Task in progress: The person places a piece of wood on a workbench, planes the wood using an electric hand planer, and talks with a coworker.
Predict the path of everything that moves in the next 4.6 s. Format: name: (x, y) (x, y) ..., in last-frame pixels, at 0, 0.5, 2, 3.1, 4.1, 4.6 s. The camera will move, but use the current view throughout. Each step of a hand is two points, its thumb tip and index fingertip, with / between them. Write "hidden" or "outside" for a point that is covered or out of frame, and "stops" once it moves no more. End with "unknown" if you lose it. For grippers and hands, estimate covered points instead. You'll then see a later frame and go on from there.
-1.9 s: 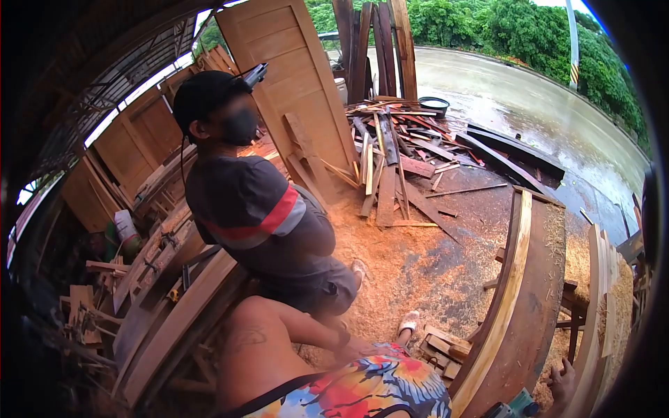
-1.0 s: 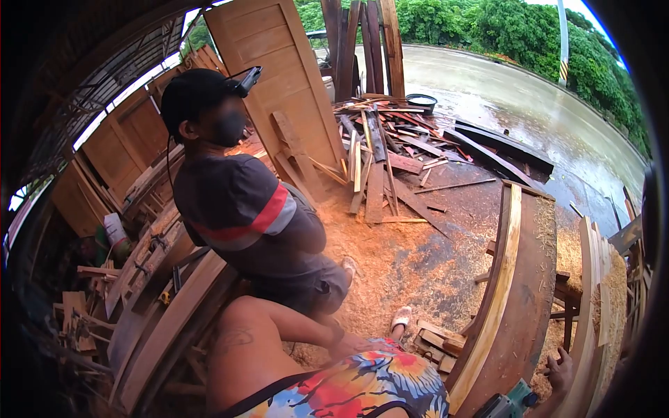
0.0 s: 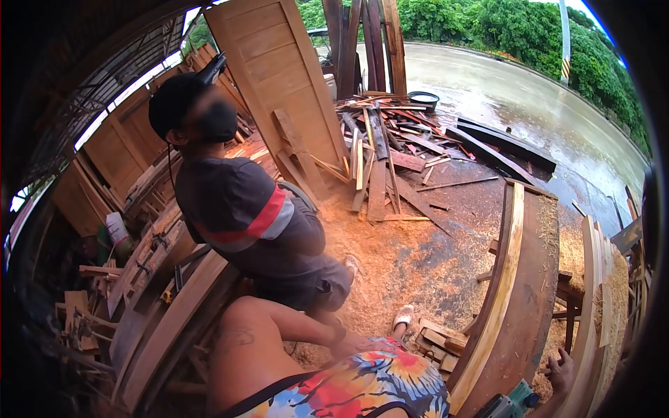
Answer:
left hand: (355, 369)/(384, 350) (354, 370)/(385, 350) (355, 371)/(388, 351) (358, 371)/(390, 353) (363, 373)/(397, 358) unknown

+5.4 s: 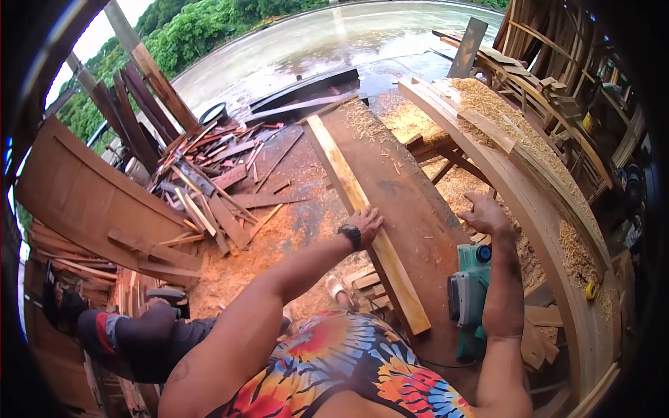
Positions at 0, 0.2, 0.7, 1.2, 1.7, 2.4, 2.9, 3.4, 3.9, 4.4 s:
long pale yellow wooden plank: (369, 217) (367, 215) (365, 213) (350, 74) (341, 163) (362, 211) (363, 211) (369, 215) stops
left hand: (371, 231)/(381, 217) (368, 215)/(371, 209) (346, 192)/(360, 185) (356, 93)/(347, 79) (329, 109)/(312, 113) (353, 175)/(330, 173) (353, 176)/(331, 171) (350, 200)/(331, 195) (344, 329)/(340, 325) (332, 310)/(305, 298)

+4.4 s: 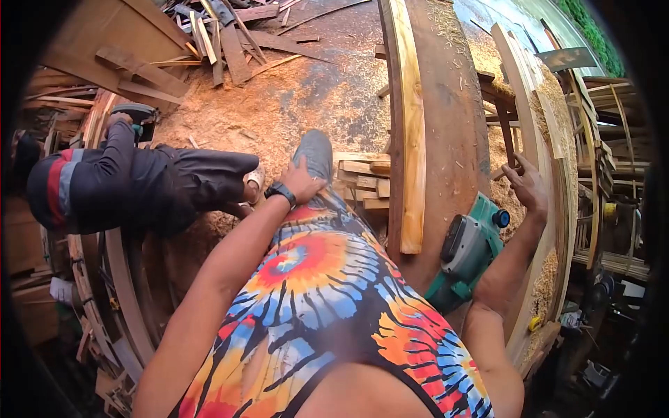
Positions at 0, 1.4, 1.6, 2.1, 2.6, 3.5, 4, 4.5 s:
left hand: (323, 182)/(298, 155) (359, 184)/(344, 144) stops
right hand: (505, 167)/(514, 153) (460, 174)/(463, 165) (460, 178)/(458, 167) (454, 179)/(459, 159) (454, 181)/(456, 166) (456, 176)/(457, 161) stops

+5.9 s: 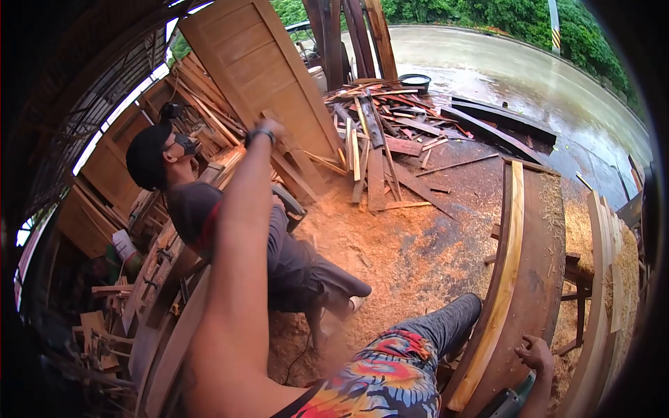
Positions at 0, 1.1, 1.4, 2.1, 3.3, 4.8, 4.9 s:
left hand: (275, 130)/(272, 134) (431, 353)/(429, 313) stops

